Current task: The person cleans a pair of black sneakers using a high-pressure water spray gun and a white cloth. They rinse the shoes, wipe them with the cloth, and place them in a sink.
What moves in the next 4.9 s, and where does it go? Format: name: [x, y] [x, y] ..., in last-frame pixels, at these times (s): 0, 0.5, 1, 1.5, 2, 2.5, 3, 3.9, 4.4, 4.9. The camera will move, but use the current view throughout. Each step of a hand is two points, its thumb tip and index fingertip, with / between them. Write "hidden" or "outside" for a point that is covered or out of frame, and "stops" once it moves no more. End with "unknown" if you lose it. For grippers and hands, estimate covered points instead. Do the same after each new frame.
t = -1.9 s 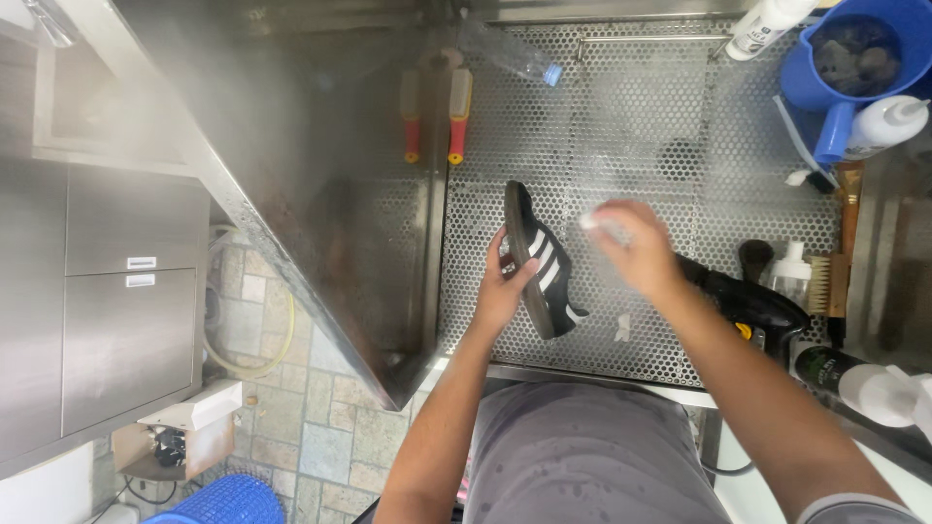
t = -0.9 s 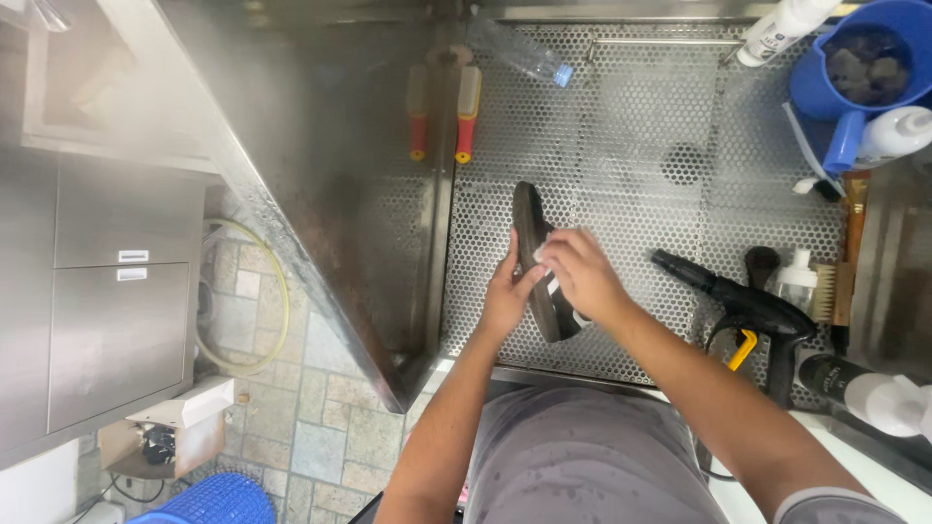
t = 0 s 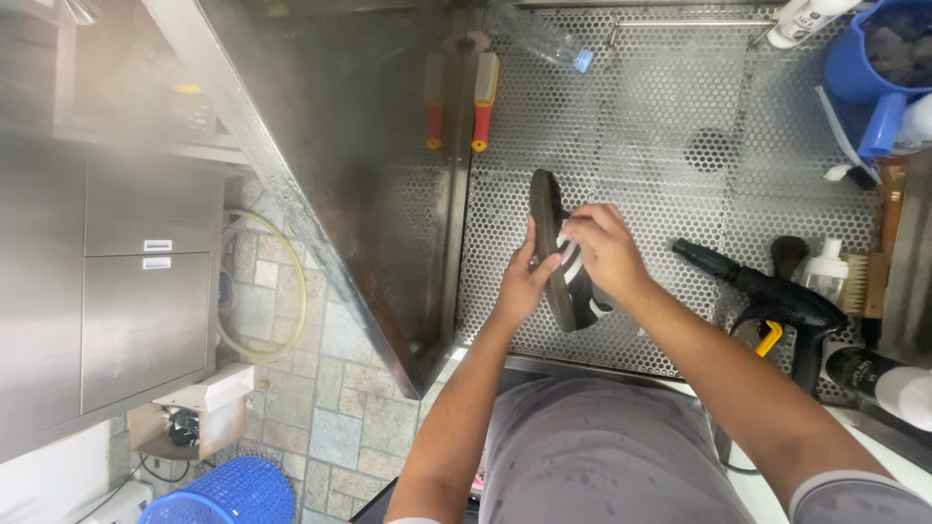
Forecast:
black sneaker with white stripes: [562, 255] [561, 260] [563, 256] [563, 258] [561, 264] [564, 258] [564, 259] [551, 208] [557, 185] [558, 178]
white cleaning cloth: [564, 237] [556, 242] [564, 230] [564, 234] [554, 241] [567, 236] [625, 225] [690, 222] stops
black spray gun with yellow trigger: [781, 300] [781, 300] [781, 300] [781, 300] [781, 300] [781, 300] [781, 300] [798, 314] [792, 317] [739, 399]
left hand: [558, 260]/[528, 219] [556, 255]/[527, 216] [557, 256]/[527, 218] [557, 254]/[529, 215] [557, 257]/[528, 217] [558, 256]/[528, 217] [548, 261]/[525, 227] [534, 205]/[521, 181] [541, 212]/[524, 186] [545, 201]/[529, 173]
right hand: [572, 238]/[566, 233] [567, 247]/[560, 241] [570, 234]/[566, 230] [572, 232]/[566, 228] [566, 246]/[563, 240] [572, 234]/[567, 228] [628, 223]/[622, 217] [793, 359]/[858, 338] [767, 352]/[746, 340] [714, 412]/[709, 416]

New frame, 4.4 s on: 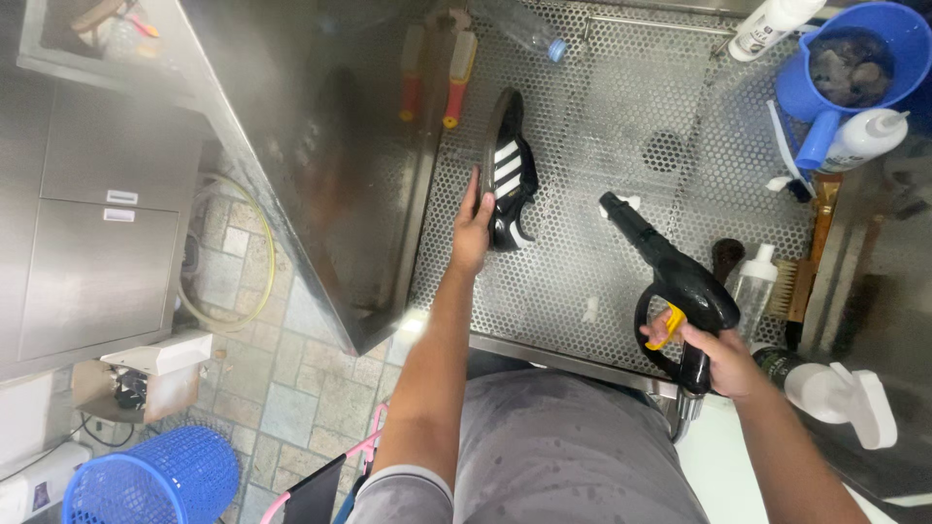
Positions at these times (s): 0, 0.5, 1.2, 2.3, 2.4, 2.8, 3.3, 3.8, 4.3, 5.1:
black sneaker with white stripes: [508, 172] [510, 166] [511, 157] [512, 159] [513, 160] [532, 199] [529, 205] [535, 243] [515, 226] [508, 228]
black spray gun with yellow trigger: [681, 284] [632, 353] [588, 356] [564, 329] [572, 329] [656, 336] [646, 344] [649, 330] [636, 328] [656, 295]
left hand: [491, 196]/[478, 172] [496, 186]/[484, 160] [494, 175]/[481, 148] [494, 183]/[487, 156] [495, 183]/[482, 156] [542, 234]/[486, 177] [534, 239]/[535, 177] [549, 215]/[553, 201] [529, 200]/[536, 188] [510, 199]/[518, 189]
right hand: [685, 334]/[669, 324] [631, 387]/[628, 393] [574, 386]/[576, 393] [544, 364]/[552, 369] [553, 361]/[557, 356] [628, 372]/[627, 362] [625, 381]/[624, 373] [626, 365]/[623, 359] [614, 369]/[612, 367] [640, 326]/[647, 323]

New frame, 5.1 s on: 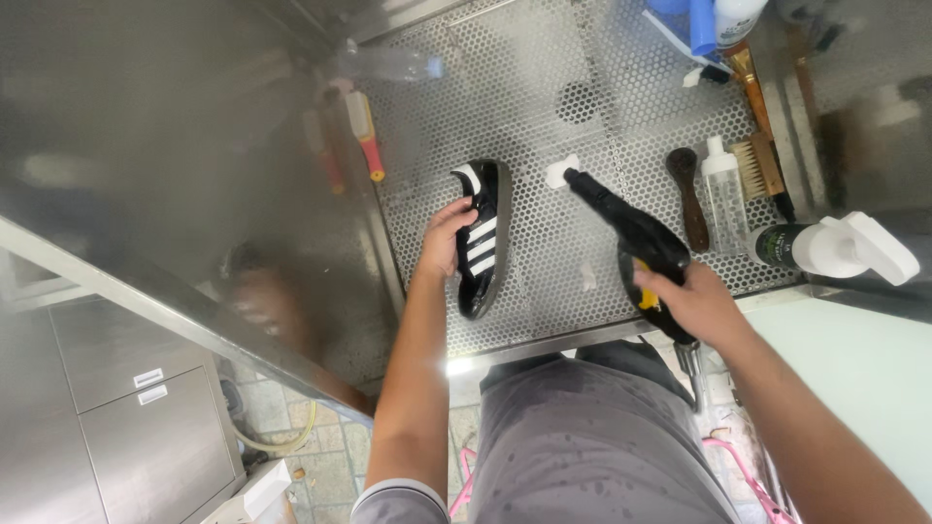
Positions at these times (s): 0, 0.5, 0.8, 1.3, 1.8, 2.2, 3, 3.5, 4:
white cleaning cloth: [561, 172] [561, 172] [561, 172] [546, 177] [486, 188] [484, 184] [482, 210] stops
black spray gun with yellow trigger: [645, 242] [672, 196] stops
left hand: [471, 213]/[475, 200] [480, 216]/[489, 218] [469, 210]/[472, 223] [470, 202]/[474, 212] [474, 204]/[477, 218] [478, 202]/[483, 220] [478, 200]/[483, 218] stops
right hand: [641, 278]/[649, 272] [604, 298]/[602, 276] [580, 269]/[576, 257] [551, 181]/[554, 165] [485, 201]/[484, 186] [487, 188]/[487, 185] [492, 211]/[493, 209] stops

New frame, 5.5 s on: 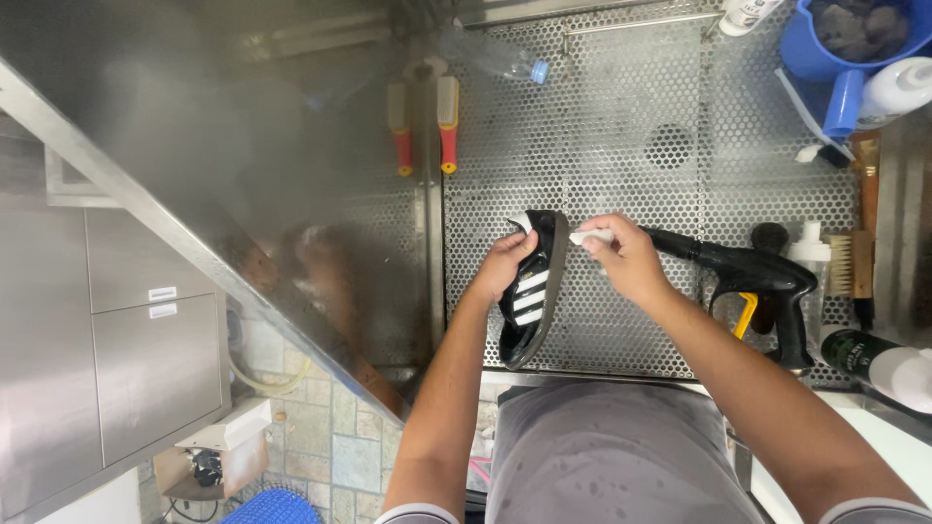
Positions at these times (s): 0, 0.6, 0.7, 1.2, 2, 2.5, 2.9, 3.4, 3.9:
black sneaker with white stripes: [533, 291] [541, 298] [545, 299] [549, 297] stops
white cleaning cloth: [590, 236] [573, 239] [567, 249] [572, 242] [572, 225] [585, 215] [569, 241] [578, 222] [575, 226]
left hand: [534, 236]/[544, 245] [541, 232]/[549, 249] [541, 232]/[547, 253] [544, 232]/[553, 249] [546, 231]/[555, 246] stops
right hand: [585, 242]/[584, 231] [563, 248]/[569, 237] [561, 251]/[567, 244] [564, 241]/[571, 239] [565, 222]/[569, 222] [581, 219]/[586, 209] [568, 247]/[573, 240] [575, 230]/[579, 225] [571, 233]/[574, 230]

